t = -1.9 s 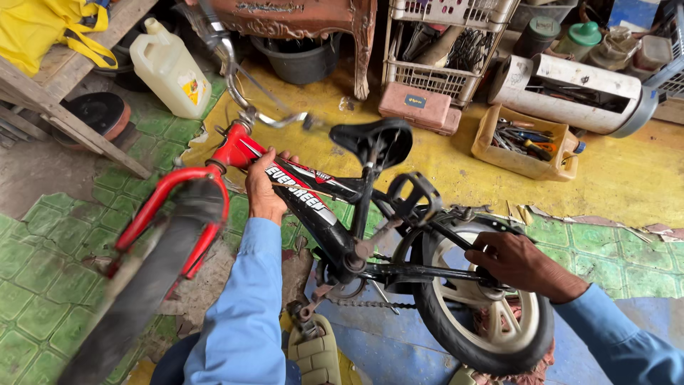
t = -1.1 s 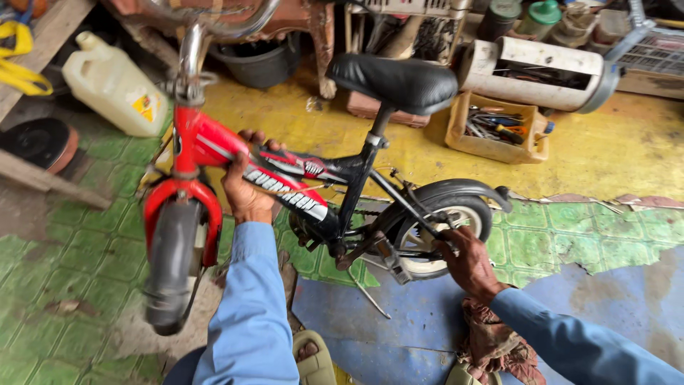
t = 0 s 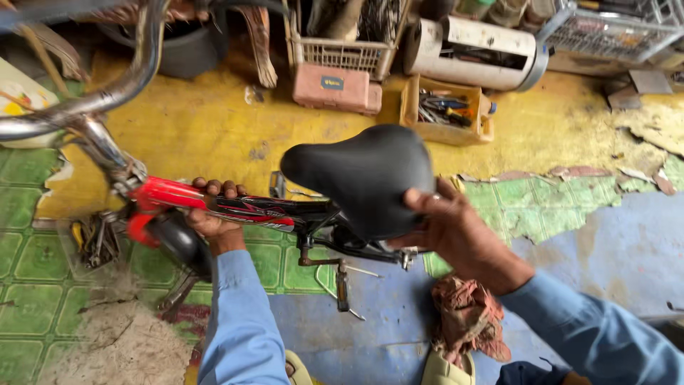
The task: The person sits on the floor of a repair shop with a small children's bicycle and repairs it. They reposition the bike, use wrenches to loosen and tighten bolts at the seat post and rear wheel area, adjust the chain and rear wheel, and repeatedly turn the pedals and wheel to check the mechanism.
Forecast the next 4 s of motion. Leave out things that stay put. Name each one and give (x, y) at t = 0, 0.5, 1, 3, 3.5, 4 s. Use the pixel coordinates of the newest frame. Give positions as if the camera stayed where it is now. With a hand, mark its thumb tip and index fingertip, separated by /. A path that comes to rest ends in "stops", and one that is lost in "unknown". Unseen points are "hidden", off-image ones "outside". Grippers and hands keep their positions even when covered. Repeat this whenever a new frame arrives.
red and black children's bicycle: (305, 217) (276, 214) (254, 198) (267, 188) (261, 181) (271, 181)
left hand: (191, 213)/(201, 182) (190, 199)/(184, 206) (371, 146)/(334, 114) unknown
right hand: (415, 195)/(406, 180) (375, 204)/(371, 183) (323, 223)/(333, 192) (341, 253)/(340, 172) (349, 251)/(343, 175) (362, 235)/(349, 169)

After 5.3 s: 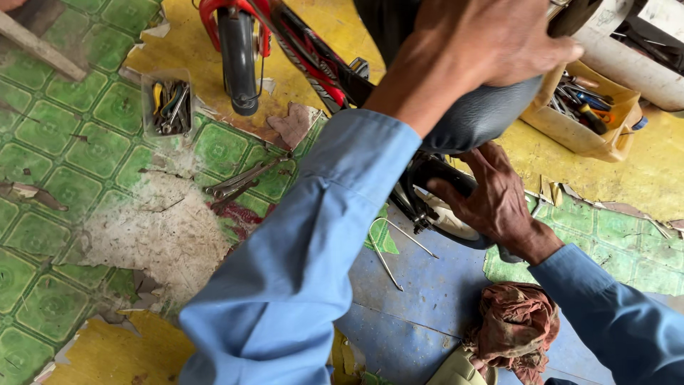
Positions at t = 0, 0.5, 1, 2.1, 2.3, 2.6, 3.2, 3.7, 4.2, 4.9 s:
red and black children's bicycle: (358, 91) (366, 102) (360, 103) (360, 112) (358, 114) (354, 116) (304, 101) (266, 114) (267, 103) (325, 108)
small dark steel wrench: (537, 206) (537, 206) (537, 206) (537, 206) (537, 206) (537, 206) (537, 206) (537, 206) (535, 208) (508, 242)
small shiny combination wrench: (515, 227) (515, 227) (515, 227) (515, 227) (515, 227) (515, 227) (515, 227) (515, 227) (515, 227) (516, 259)
left hand: (571, 46)/(545, 9) (581, 42)/(558, 12) outside (397, 165)/(392, 167) (398, 164)/(393, 166) (389, 165)/(386, 166) (371, 178)/(366, 175) (353, 188)/(350, 178) (353, 186)/(351, 167) (387, 175)/(382, 172)
right hand: (425, 193)/(449, 150) (420, 191)/(446, 183) (412, 194)/(429, 157) (405, 196)/(423, 170) (405, 192)/(420, 178) (394, 194)/(410, 180) (493, 165)/(492, 155) (495, 223)/(509, 235) (501, 229)/(502, 235) (486, 245)/(498, 242)

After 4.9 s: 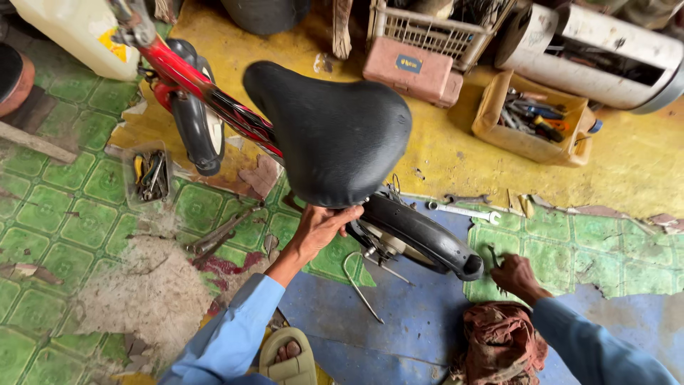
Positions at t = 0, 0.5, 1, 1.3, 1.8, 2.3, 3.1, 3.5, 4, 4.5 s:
red and black children's bicycle: (294, 155) (331, 150) (340, 147) (345, 144) (345, 140) (343, 143) (343, 142) (342, 141) (346, 142) (341, 146)
small dark steel wrench: (495, 258) (415, 274) (309, 295) stops
small shiny combination wrench: (499, 276) (481, 258) (452, 231) (427, 207) (375, 192) (382, 197) (376, 195) (364, 205) (370, 204) hidden
left hand: (360, 209)/(357, 206) (390, 205)/(381, 206) (398, 202)/(391, 190) (401, 202)/(396, 191) (404, 198)/(397, 184) (401, 202)/(393, 189) (401, 201)/(394, 188) (404, 203)/(397, 194) (404, 203)/(399, 190) (395, 215)/(398, 198)
right hand: (483, 260)/(495, 255) (466, 347)/(460, 333) (390, 286)/(371, 290) (446, 213)/(444, 206) (433, 190)/(428, 179) (425, 192)/(417, 179) (420, 189)/(414, 170) (409, 201)/(405, 182) (417, 202)/(427, 186) (396, 204)/(401, 179)

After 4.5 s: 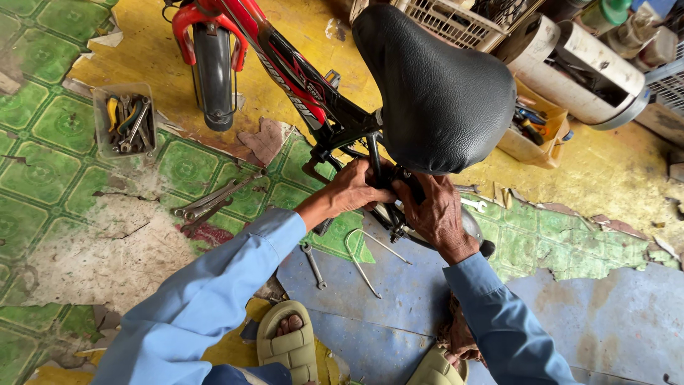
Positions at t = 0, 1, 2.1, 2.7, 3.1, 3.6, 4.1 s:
left hand: (394, 196)/(396, 180) (308, 237)/(310, 218) (384, 172)/(375, 168) (375, 173)/(380, 167) (384, 170)/(377, 168) (386, 174)/(376, 171) (381, 176)/(387, 170)
right hand: (397, 185)/(407, 161) (384, 191)/(399, 180) (420, 184)/(417, 173) (432, 183)/(419, 168) (404, 193)/(404, 171) (394, 187)/(398, 171) (390, 188)/(395, 170)

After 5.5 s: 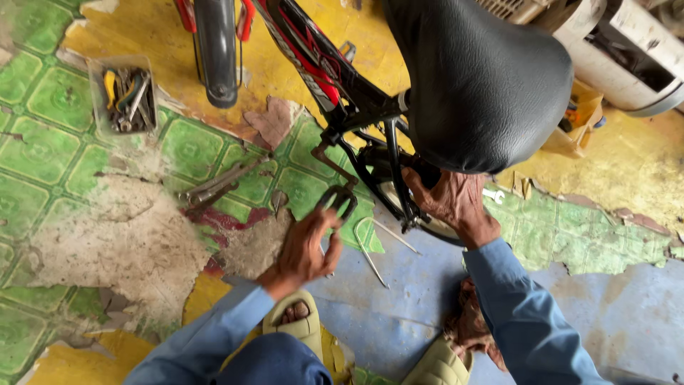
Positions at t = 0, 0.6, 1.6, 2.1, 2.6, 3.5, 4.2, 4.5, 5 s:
small dark steel wrench: (327, 267) (329, 260) (363, 166) (364, 152) (367, 148) (369, 149) (370, 171) (365, 185) (365, 188)
left hand: (335, 230)/(334, 222) (319, 263)/(323, 254) (373, 169)/(375, 164) (373, 164)/(375, 161) (374, 160)/(379, 162) (374, 160)/(395, 142) (375, 181)/(387, 157) (379, 189)/(388, 171) (375, 191)/(371, 195)
right hand: (406, 173)/(418, 157) (403, 184)/(398, 170) (400, 177)/(400, 167) (401, 181)/(398, 171) (401, 179)/(400, 170) (425, 182)/(410, 163) (426, 182)/(420, 171) stops

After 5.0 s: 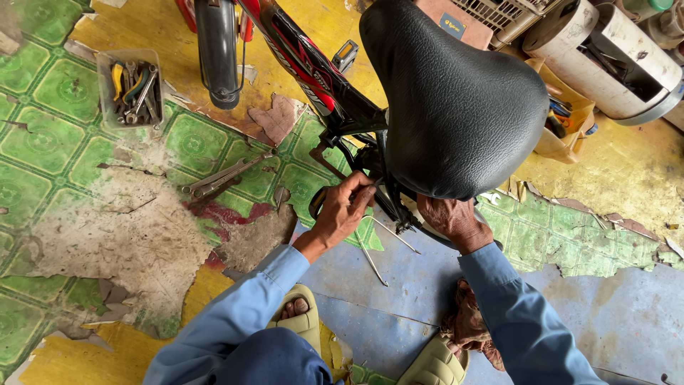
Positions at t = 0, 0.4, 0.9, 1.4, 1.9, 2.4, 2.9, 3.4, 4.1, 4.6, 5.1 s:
red and black children's bicycle: (358, 110) (360, 108) (354, 116) (357, 115) (344, 117) (329, 111) (303, 94) (271, 73) (280, 82) (286, 85) (281, 88)
small dark steel wrench: (366, 187) (365, 184) (362, 148) (367, 145) (356, 153) (330, 247) stops
small shiny combination wrench: hidden hidden hidden hidden hidden hidden hidden (376, 229) (388, 254) stops
left hand: (374, 190)/(370, 195) (366, 185)/(368, 186) (364, 154)/(366, 152) (372, 146)/(377, 147) (351, 168)/(351, 168) (324, 247)/(325, 243) (363, 171)/(366, 155) (342, 192)/(366, 129) (341, 197)/(369, 137) (347, 198)/(378, 135) (351, 200)/(378, 138)
right hand: (426, 185)/(418, 172) (426, 183)/(418, 169) (393, 197)/(403, 173) (394, 215)/(416, 176) (391, 217)/(410, 182) (380, 210)/(402, 181) (362, 206)/(389, 146) (355, 260)/(365, 259) (386, 229)/(417, 172) (366, 223)/(400, 169) (372, 213)/(398, 171)

